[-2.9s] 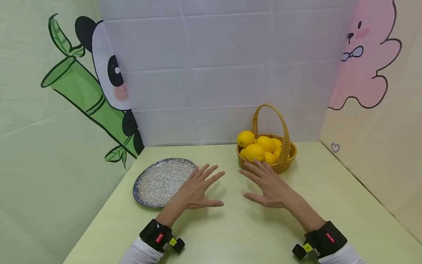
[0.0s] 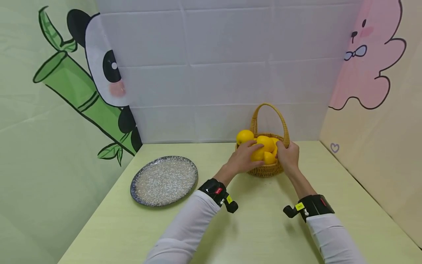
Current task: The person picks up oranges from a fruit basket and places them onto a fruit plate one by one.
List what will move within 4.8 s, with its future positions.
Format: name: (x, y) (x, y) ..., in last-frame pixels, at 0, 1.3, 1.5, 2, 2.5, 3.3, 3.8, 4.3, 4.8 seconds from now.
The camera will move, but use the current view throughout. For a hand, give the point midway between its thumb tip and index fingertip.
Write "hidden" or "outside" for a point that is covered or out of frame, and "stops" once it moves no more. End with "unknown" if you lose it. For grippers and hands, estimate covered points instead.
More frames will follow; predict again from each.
yellow citrus fruit: (256, 153) (239, 155) (230, 155) (199, 159) (175, 159) (168, 160) stops
left hand: (257, 154) (239, 154) (231, 155) (200, 158) (176, 158) (169, 159) stops

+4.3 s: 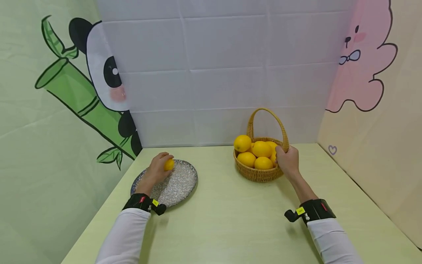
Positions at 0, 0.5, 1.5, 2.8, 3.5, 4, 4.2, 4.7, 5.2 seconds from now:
yellow citrus fruit: (242, 143) (242, 143) (242, 143) (244, 149) (243, 150) (242, 153) (240, 154) (234, 154) (232, 154)
left hand: (167, 164) (169, 163) (197, 149) (243, 148) (242, 150) (241, 153) (240, 153) (233, 152) (232, 154)
right hand: (272, 151) (272, 151) (270, 153) (277, 153) (277, 154) (277, 158) stops

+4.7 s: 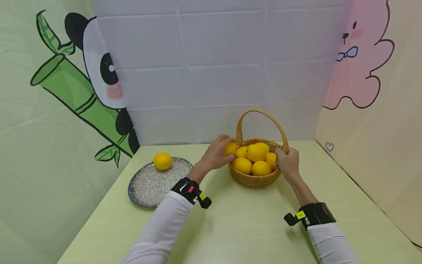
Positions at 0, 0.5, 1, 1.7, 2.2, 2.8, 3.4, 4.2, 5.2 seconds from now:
yellow citrus fruit: (229, 150) (228, 149) (217, 152) (184, 156) (162, 157) (149, 160) (146, 164) stops
left hand: (229, 148) (228, 149) (216, 152) (185, 157) (163, 156) (149, 157) (146, 160) (145, 164) (144, 161)

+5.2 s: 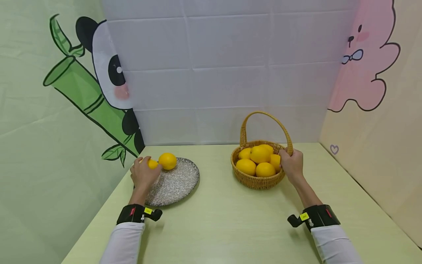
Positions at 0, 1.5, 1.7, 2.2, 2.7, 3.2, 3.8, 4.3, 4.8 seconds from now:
wicker basket with handle: (259, 164) (259, 164) (259, 163) (259, 164) (256, 165) (253, 171) stops
yellow citrus fruit: (260, 154) (260, 154) (260, 154) (260, 154) (260, 154) (255, 159) stops
left hand: (149, 160) (218, 149) (229, 151) (247, 151) (250, 152) (252, 155) stops
right hand: (275, 154) (275, 154) (275, 154) (274, 155) (271, 156) (270, 161) stops

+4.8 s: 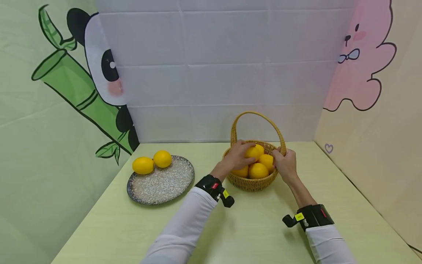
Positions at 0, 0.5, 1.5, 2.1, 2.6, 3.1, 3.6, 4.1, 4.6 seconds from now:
yellow citrus fruit: (251, 153) (244, 152) (225, 148) (193, 149) (178, 154) (176, 157) (177, 158) stops
left hand: (249, 152) (243, 149) (224, 147) (192, 146) (175, 150) (174, 152) (177, 154) stops

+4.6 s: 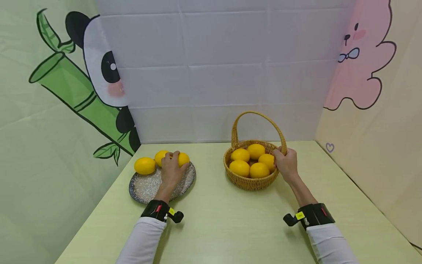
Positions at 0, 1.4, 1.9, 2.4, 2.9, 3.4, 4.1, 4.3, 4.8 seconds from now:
left hand: (179, 158) (205, 148) (229, 151) (248, 157) (258, 163) (259, 168) stops

